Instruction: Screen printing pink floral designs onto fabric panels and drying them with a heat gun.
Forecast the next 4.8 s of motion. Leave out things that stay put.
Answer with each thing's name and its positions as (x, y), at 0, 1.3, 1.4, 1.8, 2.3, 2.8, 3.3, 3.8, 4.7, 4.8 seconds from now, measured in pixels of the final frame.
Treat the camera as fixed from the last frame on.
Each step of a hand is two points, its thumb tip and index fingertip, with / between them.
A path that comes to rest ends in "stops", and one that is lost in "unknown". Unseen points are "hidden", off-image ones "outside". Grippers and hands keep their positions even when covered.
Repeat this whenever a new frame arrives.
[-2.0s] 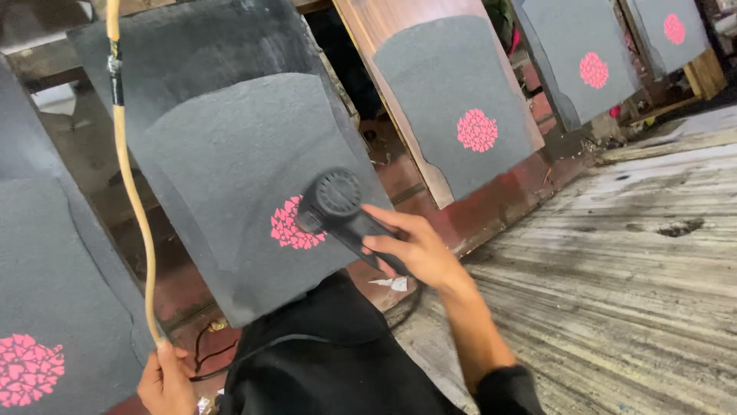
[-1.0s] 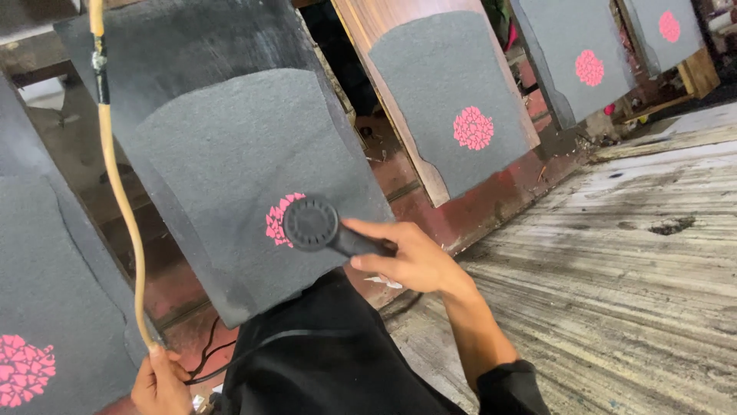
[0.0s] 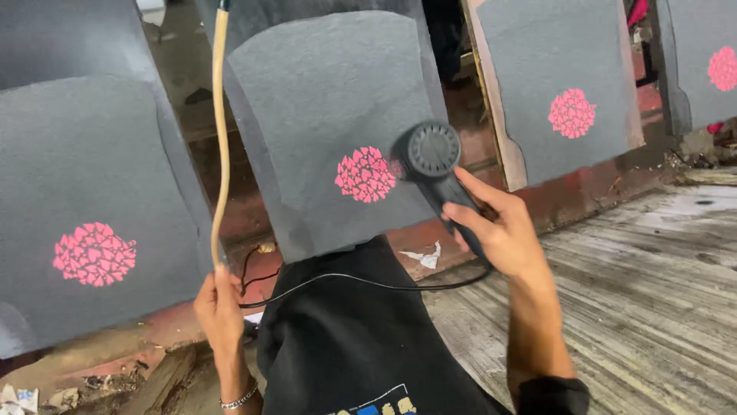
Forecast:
black heat gun: (434, 165) (396, 190) (418, 200) (385, 188) (324, 177) (374, 177) (378, 202) (290, 224) (155, 239) (161, 218)
tan sleeved power cable: (223, 144) (213, 139) (212, 141) (211, 150) (192, 177) (212, 190) (211, 199) (164, 216) (97, 196) (96, 203)
left hand: (221, 269)/(240, 290) (218, 263)/(241, 282) (220, 263)/(243, 280) (213, 271)/(233, 285) (181, 288)/(203, 303) (197, 281)/(214, 300) (196, 285)/(212, 304) (157, 309)/(166, 337) (48, 330)/(64, 346) (32, 333)/(49, 350)
right hand: (449, 212)/(454, 170) (430, 231)/(419, 187) (449, 239)/(436, 196) (419, 223)/(409, 183) (357, 215)/(350, 180) (389, 220)/(394, 184) (395, 237)/(397, 218) (322, 249)/(311, 214) (193, 274)/(182, 249) (199, 255)/(182, 222)

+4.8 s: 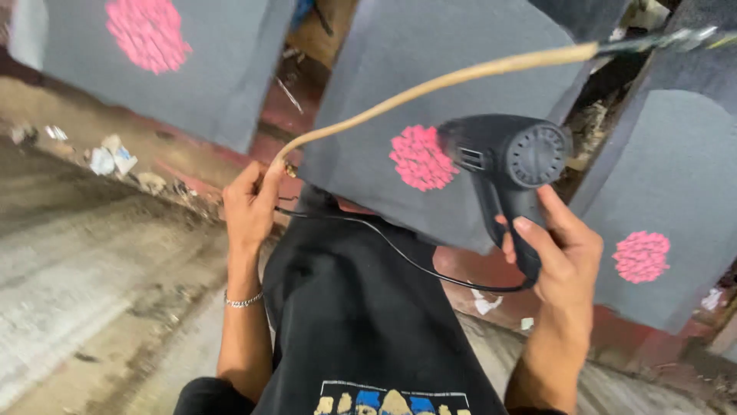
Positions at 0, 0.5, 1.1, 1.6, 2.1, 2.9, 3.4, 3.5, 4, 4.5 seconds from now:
black heat gun: (511, 161) (506, 174) (517, 155) (623, 269) (507, 170) (489, 216) (471, 154) (488, 162) (463, 156) (512, 190)
tan sleeved power cable: (428, 86) (337, 51) (369, 67) (496, 80) (352, 48) (367, 59) (348, 58) (350, 58) (348, 57) (360, 70)
left hand: (278, 160)/(277, 185) (256, 134)/(257, 164) (269, 136)/(259, 165) (356, 134)/(336, 150) (255, 129)/(243, 162) (263, 137)/(236, 162) (251, 129)/(236, 161) (249, 132)/(236, 163) (251, 135)/(235, 166) (261, 140)/(243, 170)
right hand: (524, 224)/(536, 183) (510, 237)/(532, 203) (502, 219)/(534, 187) (581, 316)/(623, 293) (476, 225)/(511, 197) (487, 268)/(512, 238) (466, 221)/(494, 186) (478, 221)/(508, 187) (466, 222)/(489, 182) (508, 253)/(535, 216)

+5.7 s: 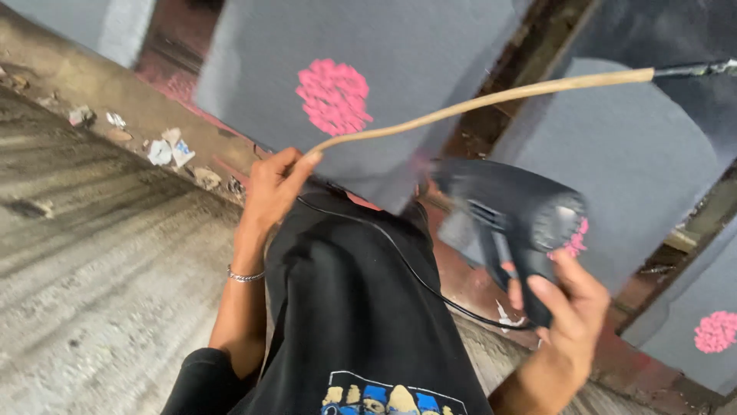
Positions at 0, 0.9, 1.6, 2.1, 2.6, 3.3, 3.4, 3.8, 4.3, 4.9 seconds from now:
black heat gun: (526, 219) (398, 118) (415, 126) (403, 163) (386, 157) (364, 129) (369, 138) (366, 130) (327, 114) (367, 72)
tan sleeved power cable: (474, 104) outside outside outside outside (248, 0) outside outside outside outside
left hand: (316, 156)/(293, 179) (132, 30)/(127, 75) (157, 47)/(151, 88) (153, 46)/(125, 80) (156, 55)/(155, 92) (155, 60)/(158, 96) (150, 58)/(153, 94) (149, 60)/(152, 96) (133, 50)/(139, 88) (151, 71)/(153, 105)
right hand: (534, 281)/(536, 262) (383, 184)/(416, 156) (390, 187)/(429, 167) (381, 216)/(425, 191) (365, 227)/(395, 199) (345, 202)/(372, 168) (351, 209)/(378, 174) (352, 195)/(376, 159) (312, 171)/(347, 139) (347, 142)/(379, 113)

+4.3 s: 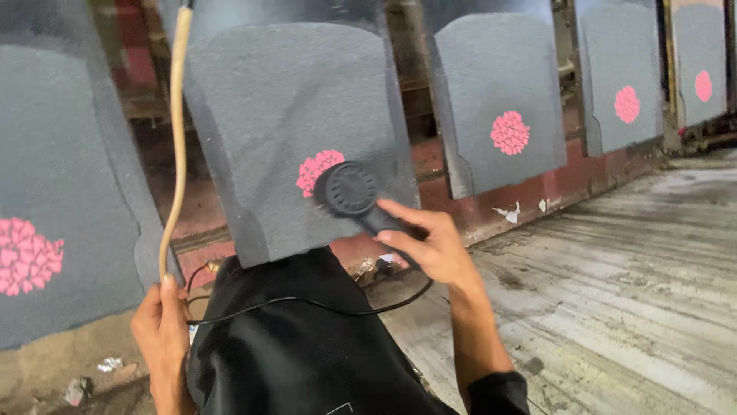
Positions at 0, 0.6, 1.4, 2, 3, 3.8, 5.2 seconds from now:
black heat gun: (354, 196) (356, 151) (404, 182) (76, 195) (77, 198) (127, 262) (62, 235)
tan sleeved power cable: (180, 148) (214, 160) (236, 166) outside outside outside outside
left hand: (168, 282)/(189, 304) (192, 283)/(208, 305) (207, 293)/(207, 329) outside outside outside outside
right hand: (380, 235)/(376, 199) (383, 200)/(383, 167) (433, 226)/(430, 194) (133, 246)/(129, 207) (105, 269)/(123, 223) (134, 326)/(170, 271) (78, 298)/(115, 241)

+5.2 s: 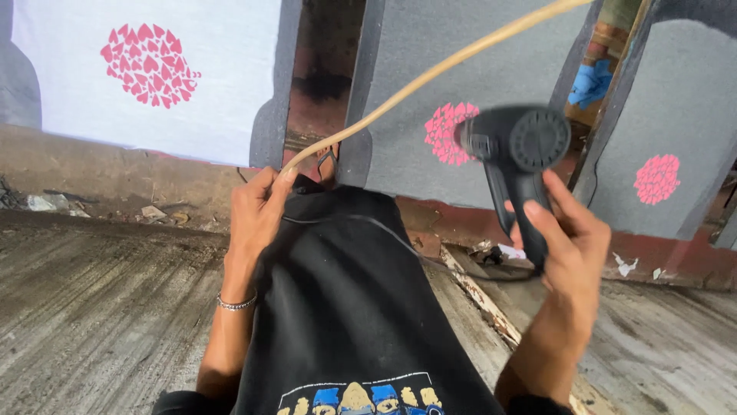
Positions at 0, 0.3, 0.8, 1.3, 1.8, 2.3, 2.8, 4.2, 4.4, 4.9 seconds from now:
black heat gun: (518, 148) (518, 116) (550, 143) (538, 163) (252, 49) (199, 69) (197, 41) (154, 84) (152, 63) (182, 120)
tan sleeved power cable: (420, 81) (428, 81) (446, 85) (399, 115) (174, 21) outside outside outside outside outside
left hand: (292, 172)/(266, 202) (298, 174)/(275, 203) (308, 178)/(286, 206) (257, 178)/(236, 209) (15, 129)/(26, 166) outside outside outside outside outside
right hand: (529, 203)/(547, 169) (524, 181)/(539, 146) (560, 200)/(577, 163) (546, 224)/(561, 191) (283, 137)/(288, 87) (213, 140)/(232, 99) (203, 130)/(224, 87) (165, 151)/(177, 102) (162, 145)/(181, 101) (193, 185)/(206, 143)

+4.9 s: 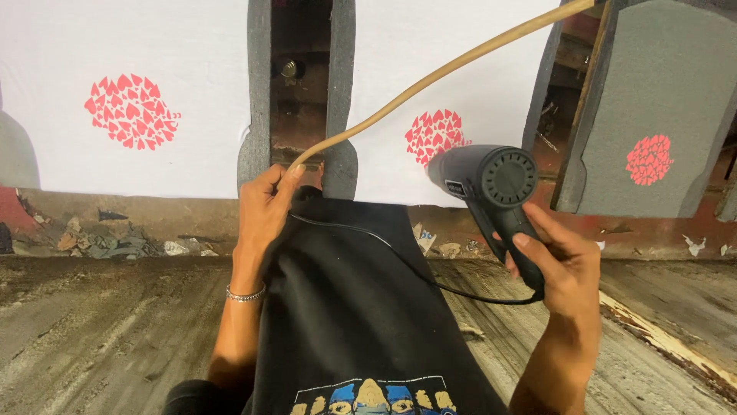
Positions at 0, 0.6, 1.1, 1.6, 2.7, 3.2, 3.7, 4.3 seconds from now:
black heat gun: (493, 184) (518, 177) (531, 168) (528, 121) (217, 112) (207, 91) (209, 117) (168, 93)
tan sleeved power cable: (435, 76) (426, 87) (442, 90) (452, 121) (141, 80) (155, 74) (152, 67) (136, 68)
left hand: (298, 169)/(296, 196) (301, 172)/(291, 200) (314, 179)/(309, 203) (311, 205)/(304, 229) outside (1, 155)/outside outside outside
right hand: (515, 234)/(525, 201) (529, 232)/(545, 198) (546, 224)/(559, 194) (544, 182)/(554, 148) (247, 170)/(248, 115) (229, 168)/(236, 121) (224, 186)/(236, 139) (188, 171)/(197, 124)

